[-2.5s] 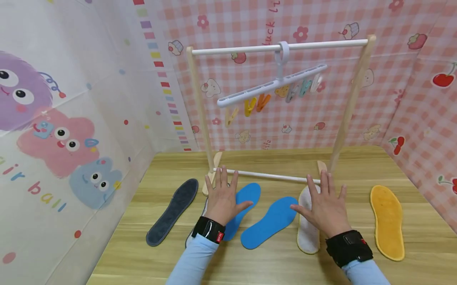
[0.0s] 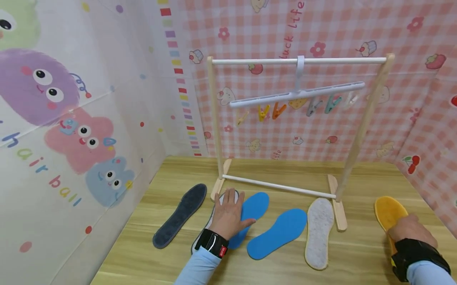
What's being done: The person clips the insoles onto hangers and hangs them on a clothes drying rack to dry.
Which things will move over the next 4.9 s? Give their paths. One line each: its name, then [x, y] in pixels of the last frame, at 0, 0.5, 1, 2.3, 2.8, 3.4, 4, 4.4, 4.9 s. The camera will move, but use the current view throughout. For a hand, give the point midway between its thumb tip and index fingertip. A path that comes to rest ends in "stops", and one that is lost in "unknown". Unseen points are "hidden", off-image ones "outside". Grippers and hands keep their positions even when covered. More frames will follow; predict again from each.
yellow fleece insole: hidden hidden [386, 218] [369, 213] [364, 208] [356, 204] [340, 204] [333, 202] [327, 202]

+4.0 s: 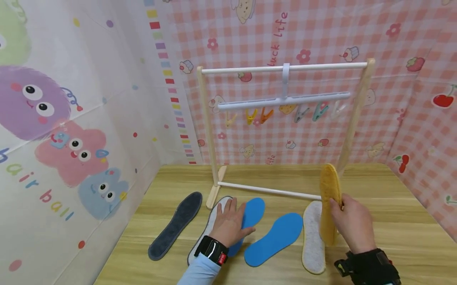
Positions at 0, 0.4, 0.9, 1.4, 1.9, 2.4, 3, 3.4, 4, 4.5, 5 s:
yellow fleece insole: [329, 205] [322, 203] [316, 204] [309, 204] [301, 202] [295, 202] [289, 198] [286, 197] [282, 195] [279, 193] [277, 192]
left hand: [248, 212] [248, 209] [247, 206] [245, 204] [245, 198] [245, 191] [239, 173] [234, 162] [228, 143] [227, 131] [229, 121]
right hand: [327, 199] [321, 196] [315, 196] [307, 198] [300, 194] [294, 193] [288, 188] [284, 188] [280, 186] [278, 186] [275, 185]

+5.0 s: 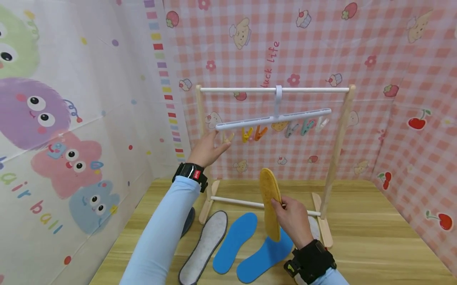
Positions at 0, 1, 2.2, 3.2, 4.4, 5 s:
lavender hanger with colorful clips: [276, 119] [277, 119] [277, 119] [283, 121] stops
left hand: [225, 135] [228, 135] [241, 145] [253, 141] [252, 144] [254, 145]

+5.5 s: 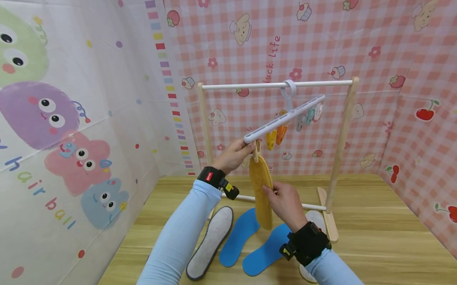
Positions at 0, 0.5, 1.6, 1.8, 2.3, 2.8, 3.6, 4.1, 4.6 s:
yellow fleece insole: [261, 192] [252, 187] [245, 163] stops
white insole with yellow edge: [316, 222] [316, 222] [316, 222] [316, 222] [316, 222] [316, 222] [316, 222] [315, 243] [315, 249]
left hand: [256, 141] [252, 142] [238, 158] [235, 168] [242, 188] [247, 208] [250, 214] [255, 216] [259, 215]
right hand: [260, 185] [258, 185] [285, 194] [290, 195] [299, 199] [310, 215] unknown

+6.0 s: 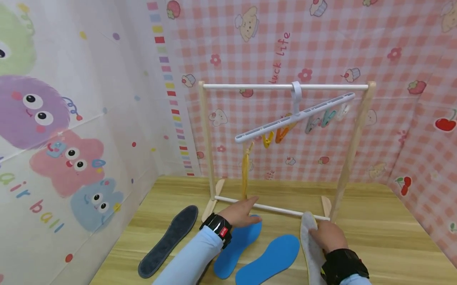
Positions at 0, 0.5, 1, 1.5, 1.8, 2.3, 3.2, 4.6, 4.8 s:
white insole with yellow edge: [311, 249] [313, 250] [315, 246] [312, 237] [307, 231] [300, 221] [291, 210] [277, 191] [274, 190]
left hand: [258, 205] [262, 202] [265, 197] [265, 194] [263, 192] [263, 175] [261, 148] [267, 135] [266, 134]
right hand: [309, 230] [310, 232] [310, 222] [308, 217] [305, 213] [298, 206] [287, 196] [274, 178] [272, 176]

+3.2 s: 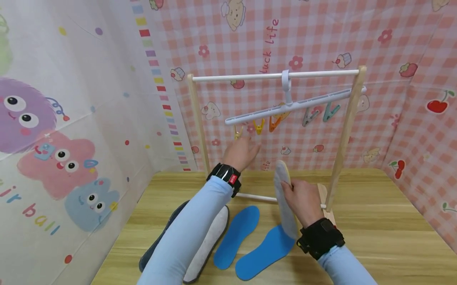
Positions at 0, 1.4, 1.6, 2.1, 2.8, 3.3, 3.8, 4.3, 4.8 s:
white insole with yellow edge: [285, 200] [272, 182] [269, 181] [267, 177] [267, 166] [266, 163] [266, 162] [266, 161] [258, 166]
left hand: [254, 141] [260, 127] [259, 126] [256, 128] [255, 129] [255, 130] [257, 130] [259, 132] [257, 140]
right hand: [281, 187] [268, 169] [266, 167] [264, 165] [266, 159] [264, 154] [262, 158] [263, 166] [270, 174]

